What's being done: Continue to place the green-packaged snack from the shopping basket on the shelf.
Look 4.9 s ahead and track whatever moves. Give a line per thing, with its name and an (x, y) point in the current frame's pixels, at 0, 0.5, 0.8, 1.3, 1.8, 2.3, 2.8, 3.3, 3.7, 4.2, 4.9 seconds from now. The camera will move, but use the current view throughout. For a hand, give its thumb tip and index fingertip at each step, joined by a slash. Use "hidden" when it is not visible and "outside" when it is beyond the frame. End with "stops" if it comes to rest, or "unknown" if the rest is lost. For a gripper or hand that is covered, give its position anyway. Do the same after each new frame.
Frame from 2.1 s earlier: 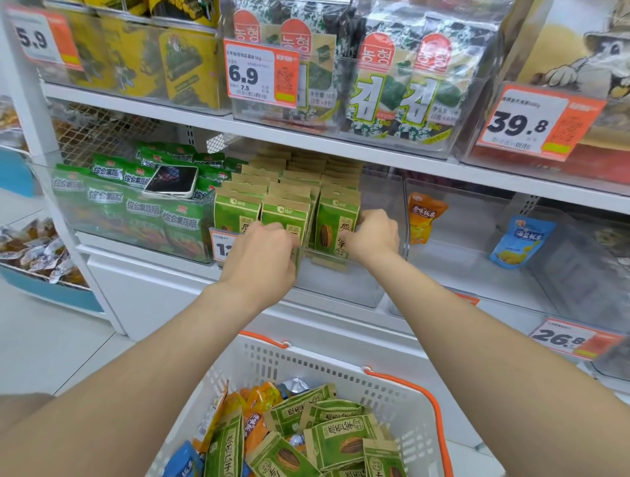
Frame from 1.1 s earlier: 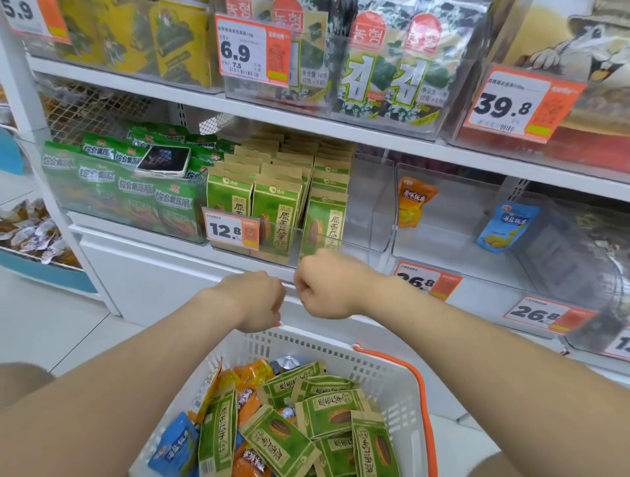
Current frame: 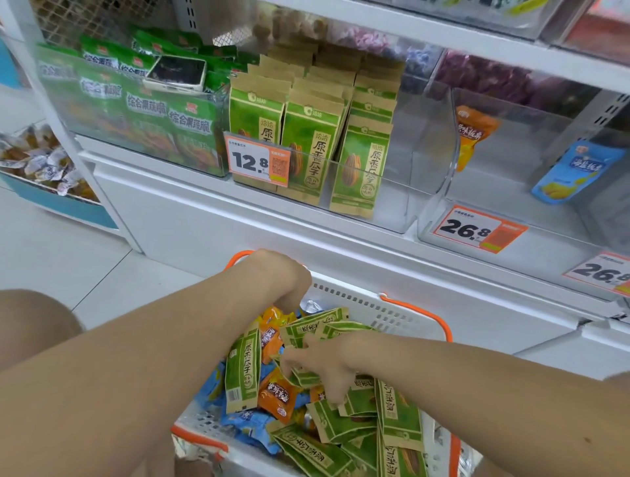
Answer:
green sunflower seed packet: (300, 372) (334, 288) (342, 251) (346, 211) (360, 170) (391, 94) (376, 144) (368, 163) (366, 149) (362, 139) (357, 157)
left hand: (283, 298)/(282, 295) (319, 322)/(310, 273) (344, 218)/(342, 216) (325, 162)/(340, 166) (330, 115)/(346, 139) (325, 159)/(344, 144) (315, 162)/(335, 152) (319, 154)/(337, 153) (323, 150)/(339, 154) (325, 148)/(339, 151) (322, 169)/(323, 164)
right hand: (338, 396)/(291, 372) (320, 279)/(322, 288) (372, 197)/(359, 231) (354, 194)/(357, 195) (370, 147)/(371, 142) (414, 86)/(411, 74) (405, 139)/(406, 129) (351, 182)/(378, 173) (336, 164)/(373, 155) (340, 155)/(372, 145) (377, 159)/(388, 152)

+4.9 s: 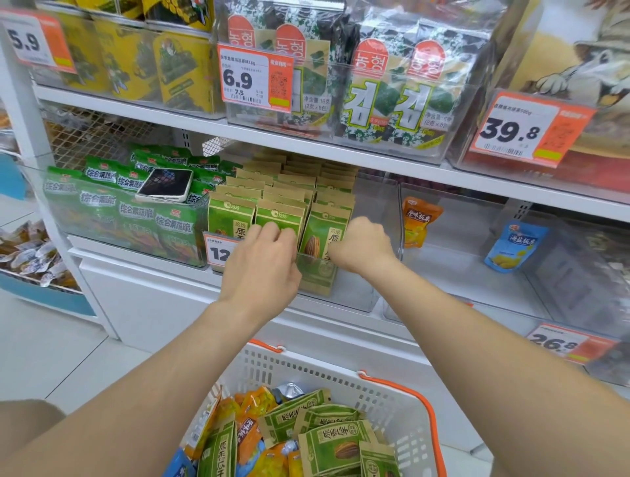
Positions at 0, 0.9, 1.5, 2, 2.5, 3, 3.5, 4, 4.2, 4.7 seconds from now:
green sunflower seed packet: (219, 449) (219, 449) outside (250, 433) (305, 323) (325, 222) (330, 219) (320, 249) (319, 249) (321, 237)
left hand: (288, 262)/(288, 258) (221, 391)/(223, 381) (241, 367)/(234, 367) (197, 399)/(223, 371) (307, 324)/(303, 312) (316, 203)/(309, 236) (298, 229)/(302, 192) (292, 242)/(310, 195) (284, 239)/(308, 193) (285, 235)/(309, 196)
right hand: (337, 248)/(347, 241) (268, 424)/(256, 416) outside (228, 416)/(238, 415) (298, 300)/(289, 257) (347, 213)/(339, 219) (343, 216)/(354, 213) (311, 271)/(321, 254) (303, 267)/(327, 240) (302, 255)/(337, 229)

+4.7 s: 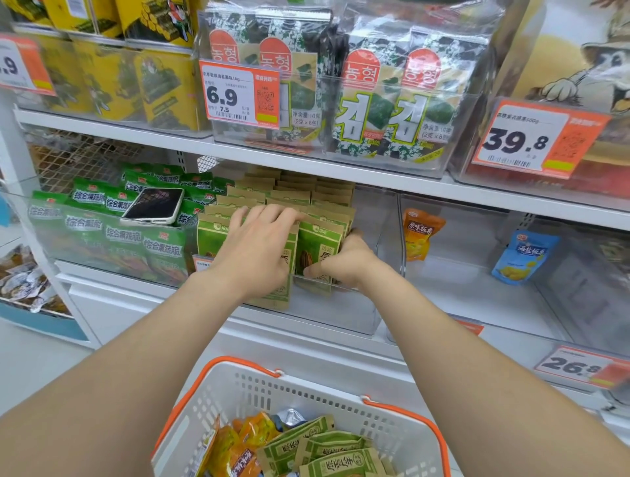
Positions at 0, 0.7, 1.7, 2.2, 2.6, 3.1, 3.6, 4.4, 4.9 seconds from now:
green sunflower seed packet: (340, 464) (340, 464) (340, 464) outside (323, 404) (315, 345) (345, 236) (318, 263) (320, 292)
left hand: (279, 257)/(303, 214) (290, 267)/(303, 244) outside (309, 462)/(333, 440) (309, 357)/(310, 376) (290, 306)/(306, 322) (284, 250)/(298, 218) (282, 254)/(301, 224) (310, 391)/(314, 374)
right hand: (297, 277)/(334, 245) (331, 279)/(341, 275) outside outside/(348, 458) (337, 379)/(339, 384) (319, 341)/(328, 306) (355, 245)/(368, 223) (324, 264)/(356, 245) (356, 427)/(337, 430)

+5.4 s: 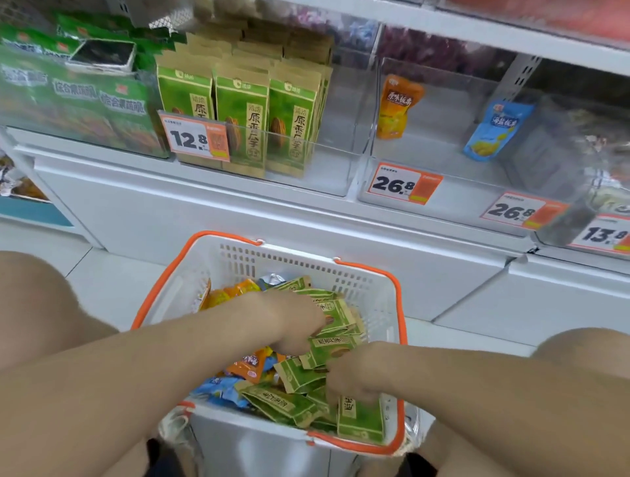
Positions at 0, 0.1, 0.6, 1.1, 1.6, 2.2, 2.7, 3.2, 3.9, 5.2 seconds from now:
green sunflower seed packet: (360, 413) (364, 412) (327, 366) (299, 257) (307, 207) (319, 80) (297, 138) (289, 139) (291, 138) (285, 128)
left hand: (305, 340)/(301, 334) (305, 338)/(303, 333) (283, 306)/(275, 312) (292, 217)/(290, 237) (292, 182)/(289, 173) (240, 160)/(258, 115) (248, 160)/(255, 124) (258, 161)/(227, 85) (248, 159)/(242, 124) (272, 322)/(279, 320)
right hand: (368, 391)/(331, 396) (369, 398)/(336, 394) (320, 364)/(327, 343) (315, 235)/(307, 228) (308, 198)/(316, 167) (329, 81)/(343, 50) (307, 109)/(331, 121) (308, 94)/(303, 113) (322, 79)/(316, 91) (339, 382)/(298, 341)

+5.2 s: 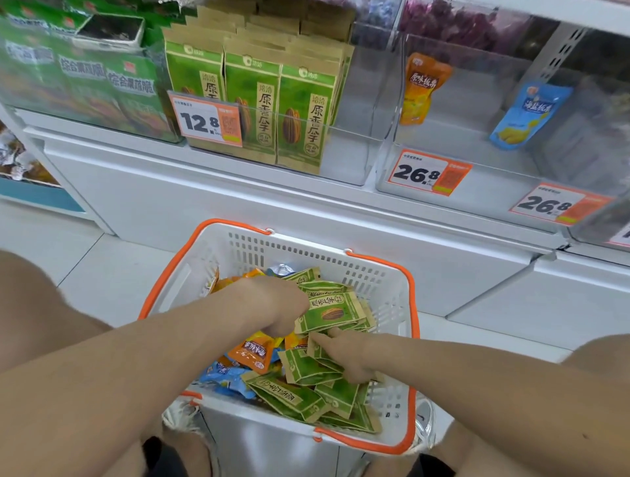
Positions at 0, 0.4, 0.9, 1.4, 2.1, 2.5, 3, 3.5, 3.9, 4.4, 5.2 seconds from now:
green sunflower seed packet: (310, 367) (317, 349) (349, 223) (341, 187) (404, 35) (393, 36) (379, 28) (374, 39) (359, 86) (364, 69) (372, 46)
left hand: (284, 315)/(291, 313) (284, 304)/(287, 306) (332, 194)/(336, 221) (314, 149)/(334, 163) (322, 72)/(319, 73) (361, 120)/(340, 122) (383, 86)/(359, 60) (329, 106)/(332, 83) (339, 100)/(331, 32) (337, 106)/(304, 52) (338, 109)/(308, 46)
right hand: (351, 377)/(310, 333) (318, 375)/(323, 331) (323, 226)/(349, 195) (360, 187)/(362, 170) (411, 62)/(425, 29) (412, 61)/(399, 26) (412, 67)/(396, 12) (407, 76)/(394, 21) (381, 89)/(384, 73) unknown

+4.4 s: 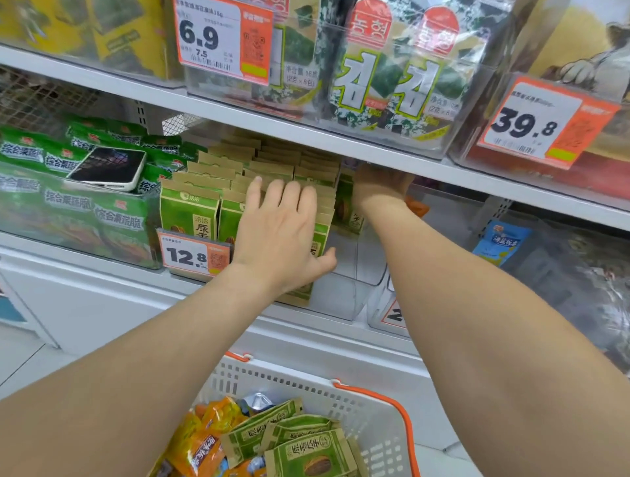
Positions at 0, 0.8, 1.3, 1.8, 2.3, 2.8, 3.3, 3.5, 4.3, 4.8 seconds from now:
green sunflower seed packet: (351, 209) (357, 186) (353, 195) stops
green sunflower seed packet: (310, 458) (310, 458) (310, 458) (310, 458) (295, 467) outside (297, 416) (305, 370) (350, 281) (352, 232)
left hand: (331, 252)/(300, 201) (333, 257)/(304, 198) (322, 286)/(312, 280) (295, 474)/(287, 450) (295, 436)/(297, 428) (281, 426)/(281, 420) (292, 423)/(301, 368) (324, 326)/(306, 325) (327, 244)/(335, 247) (327, 260)/(312, 195)

